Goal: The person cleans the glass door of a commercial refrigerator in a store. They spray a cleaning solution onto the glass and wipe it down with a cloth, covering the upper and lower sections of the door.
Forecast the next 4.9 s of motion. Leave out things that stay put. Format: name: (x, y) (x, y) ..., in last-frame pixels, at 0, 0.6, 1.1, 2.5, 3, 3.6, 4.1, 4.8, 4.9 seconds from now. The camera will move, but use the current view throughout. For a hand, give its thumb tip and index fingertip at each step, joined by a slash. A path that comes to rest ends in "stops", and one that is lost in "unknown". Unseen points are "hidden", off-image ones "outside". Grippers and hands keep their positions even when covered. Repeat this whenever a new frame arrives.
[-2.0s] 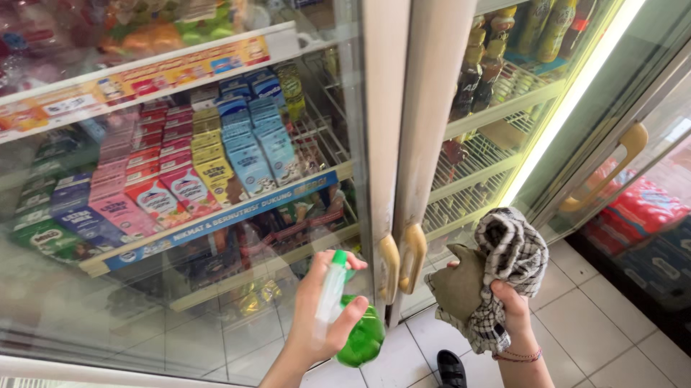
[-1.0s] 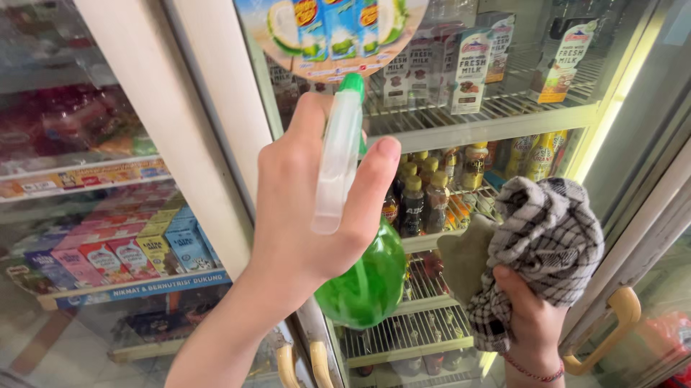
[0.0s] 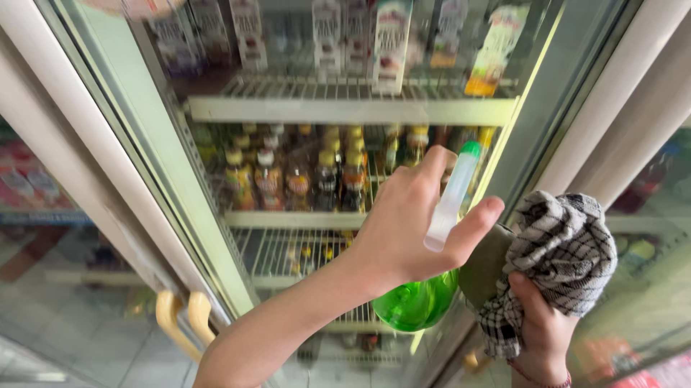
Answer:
green spray bottle: (421, 286) (369, 197) (363, 192) (260, 231) (204, 239) (277, 378) outside (311, 335) (311, 335)
black and white checkered cloth: (556, 259) (499, 199) (481, 176) (325, 169) (240, 200) (199, 324) (231, 324) (284, 331) (279, 319)
olive-grey wiping cloth: (483, 269) (454, 223) (448, 194) (312, 194) (241, 233) (236, 339) (265, 339) (326, 328) (332, 324)
left hand: (502, 207)/(449, 191) (393, 188)/(382, 181) (361, 190)/(358, 189) (253, 236)/(244, 245) (223, 262)/(206, 257) (307, 350)/(286, 345) (317, 379)/outside (317, 312)/(315, 332) (328, 319)/(335, 337)
right hand: (514, 275)/(553, 234) (475, 218)/(494, 191) (464, 187)/(476, 175) (320, 179)/(321, 170) (247, 215)/(234, 206) (223, 324)/(199, 335) (250, 324)/(228, 337) (292, 305)/(251, 341) (288, 301)/(239, 315)

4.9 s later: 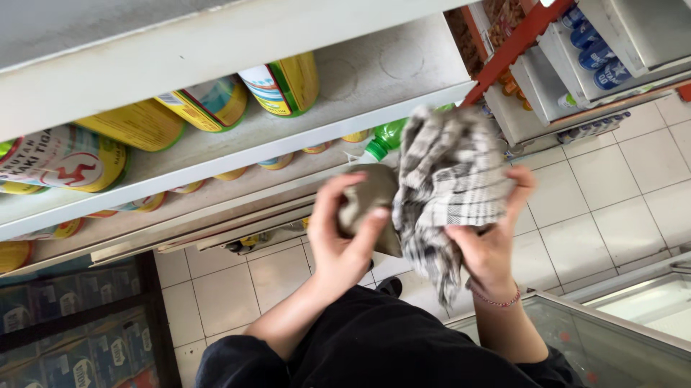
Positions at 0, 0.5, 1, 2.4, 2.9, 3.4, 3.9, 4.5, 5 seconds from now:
black and white checkered cloth: (448, 189) (451, 104) (495, 55) hidden hidden hidden hidden hidden hidden
olive-grey wiping cloth: (369, 203) (405, 233) (392, 217) outside outside hidden hidden hidden hidden
left hand: (378, 213)/(357, 180) (412, 252)/(396, 219) (399, 231)/(349, 186) outside outside unknown
right hand: (451, 221)/(507, 159) (487, 164)/(543, 73) (442, 137)/(448, 101) outside outside unknown

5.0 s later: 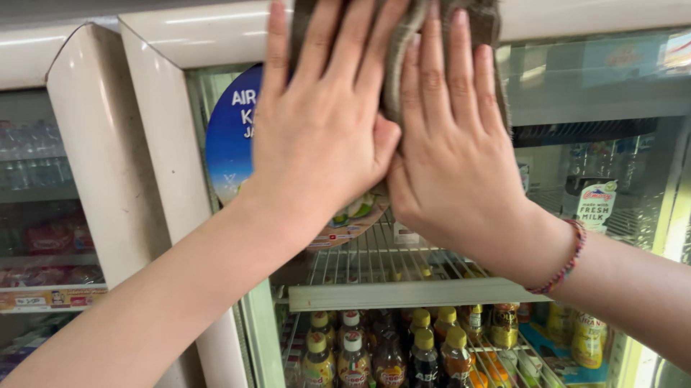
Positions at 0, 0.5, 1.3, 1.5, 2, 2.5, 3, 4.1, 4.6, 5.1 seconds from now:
olive-grey wiping cloth: (394, 54) (253, 145) (446, 91) (486, 77) (666, 146) (591, 282) (499, 235) (456, 251) (445, 380) (408, 285)
left hand: (382, 116)/outside (258, 198)/(224, 111) (442, 140)/(414, 26) (485, 124)/(457, 18) (633, 178)/(650, 99) (558, 316)/(596, 269) (485, 254)/(477, 222) unknown
right hand: (395, 136)/(420, 39) (287, 242)/(280, 154) (469, 159)/(481, 55) (503, 145)/(519, 47) (637, 187)/(678, 128) (571, 326)/(595, 278) (525, 267)/(524, 226) (468, 255)/(479, 232) outside/(465, 363) (413, 293)/(419, 256)

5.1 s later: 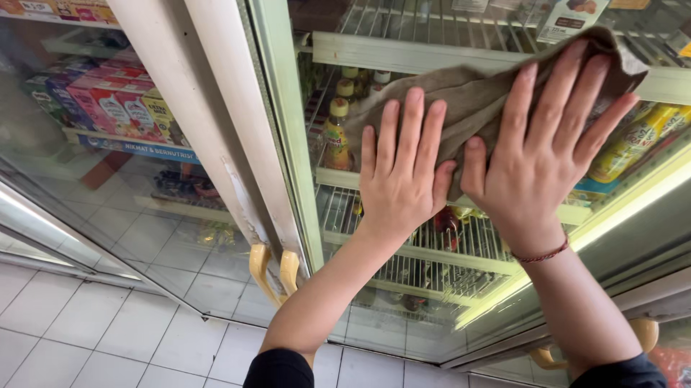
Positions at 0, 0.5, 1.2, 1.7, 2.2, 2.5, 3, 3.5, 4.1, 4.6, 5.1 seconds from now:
olive-grey wiping cloth: (475, 113) (482, 44) (406, 151) (385, 181) (441, 112) (407, 208) (494, 127) (441, 210) (449, 214) (522, 128) (528, 184)
left hand: (450, 160)/(440, 113) (420, 96)/(423, 46) unknown
right hand: (477, 131)/(529, 62) (469, 102)/(534, 46) unknown

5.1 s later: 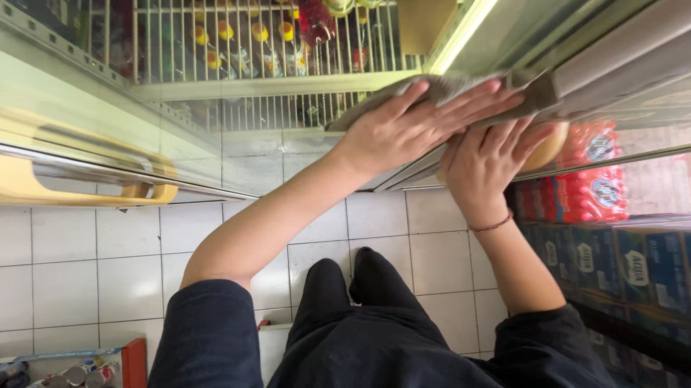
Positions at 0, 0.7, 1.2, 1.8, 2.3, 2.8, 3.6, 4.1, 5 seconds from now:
olive-grey wiping cloth: (453, 99) (371, 172) (354, 203) (309, 247) (270, 253) (148, 304) (262, 205) (227, 170) (294, 177)
left hand: (455, 133)/(493, 117) (367, 186)/(376, 182) (355, 223)/(359, 212) (302, 262)/(309, 261) (266, 271)/(267, 262) unknown
right hand: (466, 133)/(493, 104) (391, 180)/(405, 169) (357, 207)/(387, 194) (314, 252)/(336, 236) (286, 248)/(289, 235) (163, 307)/(137, 302) (272, 220)/(264, 213) (238, 188)/(230, 172) (303, 190)/(303, 169)

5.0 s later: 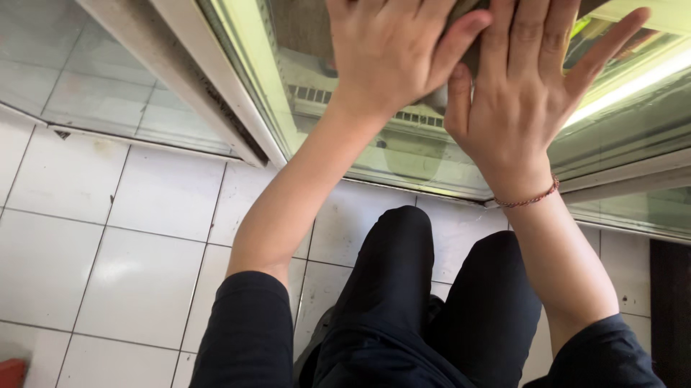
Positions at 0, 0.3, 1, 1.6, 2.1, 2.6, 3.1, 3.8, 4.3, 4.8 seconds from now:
olive-grey wiping cloth: (453, 43) (413, 114) (562, 33) (479, 165) outside outside (555, 180) (501, 147) (402, 182) (471, 137)
left hand: (460, 34)/outside (429, 130)/(425, 99) (606, 35)/outside (471, 162)/(484, 137) unknown
right hand: (464, 81)/(492, 13) (437, 147)/(447, 120) (650, 95)/outside (494, 187)/(513, 157) unknown

